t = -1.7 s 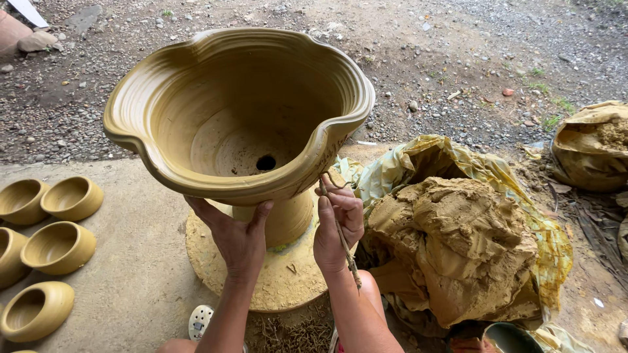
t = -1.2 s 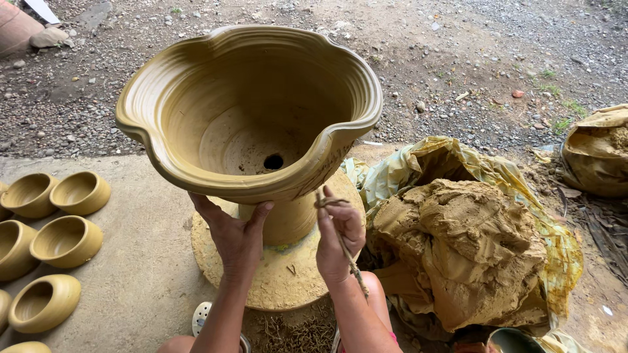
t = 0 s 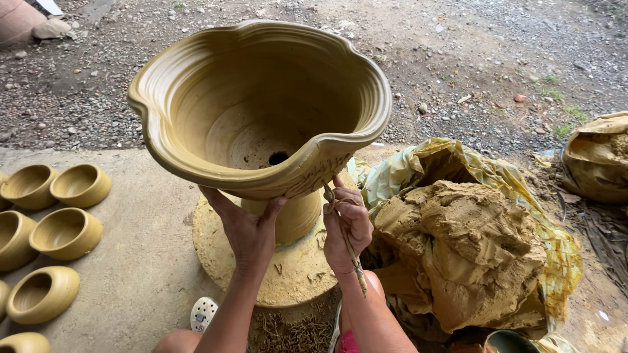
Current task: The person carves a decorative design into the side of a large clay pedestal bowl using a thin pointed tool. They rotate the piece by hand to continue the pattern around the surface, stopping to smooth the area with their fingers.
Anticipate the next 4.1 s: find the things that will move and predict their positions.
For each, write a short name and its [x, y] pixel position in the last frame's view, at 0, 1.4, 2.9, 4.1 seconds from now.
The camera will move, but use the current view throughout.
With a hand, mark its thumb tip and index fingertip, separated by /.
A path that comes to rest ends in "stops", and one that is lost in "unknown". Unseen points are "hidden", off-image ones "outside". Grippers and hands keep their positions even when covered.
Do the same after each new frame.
large clay pedestal bowl: [261, 118] [261, 123] [262, 123] [270, 127]
thin pointed carving tool: [344, 235] [346, 246] [352, 245] [313, 314]
left hand: [286, 200]/[198, 181] [285, 206]/[191, 180] [271, 204]/[181, 167] [286, 288]/[300, 278]
right hand: [327, 203]/[335, 210] [328, 215]/[333, 217] [327, 210]/[328, 208] [293, 311]/[292, 302]

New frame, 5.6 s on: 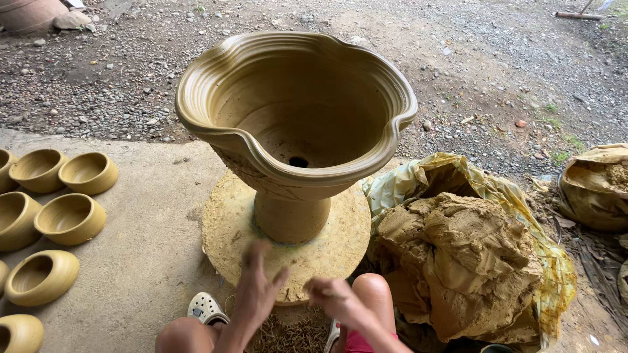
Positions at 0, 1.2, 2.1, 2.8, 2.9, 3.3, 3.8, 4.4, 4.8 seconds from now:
thin pointed carving tool: [336, 296] [366, 291] [336, 246] [332, 243] [333, 242] [339, 239] [370, 232] [404, 227] [409, 218]
left hand: [289, 267]/[263, 243] [316, 245]/[309, 264] [298, 199]/[230, 171] [296, 202]/[228, 170] [297, 202]/[229, 170] [295, 202]/[228, 169] [296, 202]/[227, 169] [300, 201]/[229, 171] [302, 201]/[231, 171]
right hand: [314, 295]/[303, 296] [337, 283]/[350, 270] [319, 212]/[326, 213] [314, 210]/[321, 210] [314, 210]/[321, 210] [322, 209]/[326, 210] [347, 208]/[345, 206] [368, 202]/[368, 198] [378, 203]/[375, 196]

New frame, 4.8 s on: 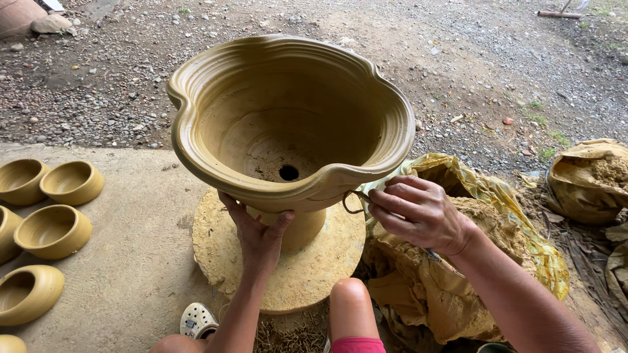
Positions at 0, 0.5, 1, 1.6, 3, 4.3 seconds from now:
thin pointed carving tool: [404, 231] [421, 267] [390, 249] [380, 240] [372, 246] [354, 250]
left hand: [293, 215]/[218, 184] [293, 226]/[243, 208] [306, 311]/[296, 326] [279, 227]/[203, 203] [287, 251]/[242, 233] [287, 215]/[206, 181]
right hand: [372, 216]/[369, 210] [373, 229]/[376, 227] [354, 227]/[357, 223] [339, 214]/[342, 210] [356, 216]/[363, 216] [337, 216]/[344, 221]

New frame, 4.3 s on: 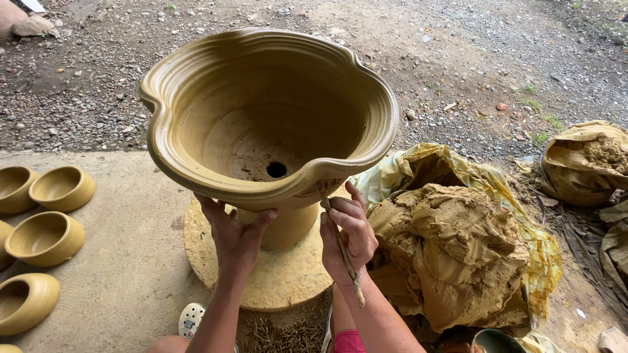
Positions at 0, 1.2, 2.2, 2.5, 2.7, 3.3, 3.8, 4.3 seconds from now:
thin pointed carving tool: [342, 247] [327, 261] [310, 249] [315, 245] [322, 244] [341, 240] [332, 240] [343, 253]
left hand: [275, 213]/[192, 182] [259, 214]/[199, 186] [275, 212]/[213, 192] [276, 211]/[212, 190] [277, 210]/[215, 187] [285, 208]/[204, 188] [283, 209]/[205, 189] [281, 210]/[204, 184]
right hand: [325, 213]/[331, 218] [314, 234]/[322, 233] [301, 224]/[310, 227] [305, 224]/[311, 226] [313, 223]/[315, 224] [326, 218]/[335, 217] [319, 217]/[327, 219] [328, 229]/[336, 230]

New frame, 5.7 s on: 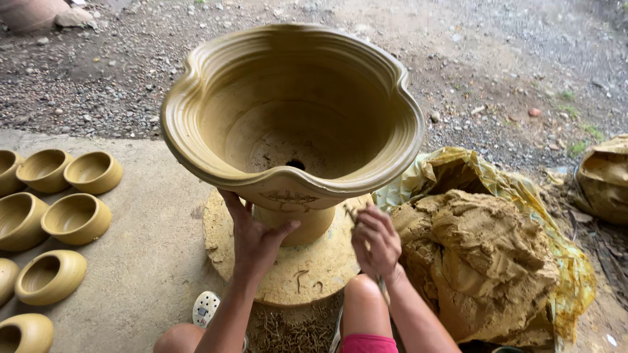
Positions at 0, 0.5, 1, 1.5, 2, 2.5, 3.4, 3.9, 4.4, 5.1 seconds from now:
thin pointed carving tool: [367, 251] [341, 256] [354, 254] [363, 257] [394, 246] [429, 260] [352, 257] [357, 246] [348, 247] [376, 242]
left hand: [302, 222]/[218, 176] [296, 216]/[219, 173] [299, 215]/[218, 173] [298, 215]/[220, 169] [299, 213]/[220, 169] [300, 215]/[224, 176] [274, 223]/[201, 192] [281, 202]/[215, 156] [301, 200]/[224, 163] [310, 202]/[222, 171]
right hand: [350, 228]/[351, 227] [325, 223]/[329, 226] [342, 227]/[349, 229] [334, 220]/[337, 220] [363, 215]/[366, 216] [393, 212]/[393, 213] [335, 227]/[343, 230] [347, 215]/[353, 218] [342, 214]/[347, 219] [367, 211]/[374, 213]

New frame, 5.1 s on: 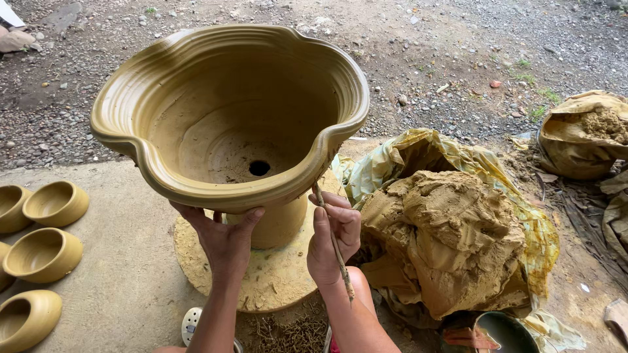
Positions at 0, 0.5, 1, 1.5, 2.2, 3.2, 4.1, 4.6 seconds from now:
thin pointed carving tool: [334, 241] [321, 245] [336, 256] [320, 252] [332, 250] [331, 244] [317, 257] [331, 253]
left hand: [262, 209]/[167, 190] [266, 208]/[171, 189] [266, 209]/[170, 192] [268, 209]/[170, 188] [266, 210]/[168, 189] [253, 212]/[166, 186] [243, 213]/[163, 181] [249, 214]/[162, 195]
right hand: [321, 211]/[328, 211] [305, 211]/[311, 214] [315, 221]/[319, 229] [310, 206]/[312, 215] [319, 212]/[321, 216] [315, 212]/[320, 213] [298, 220]/[300, 227] [312, 221]/[314, 223]

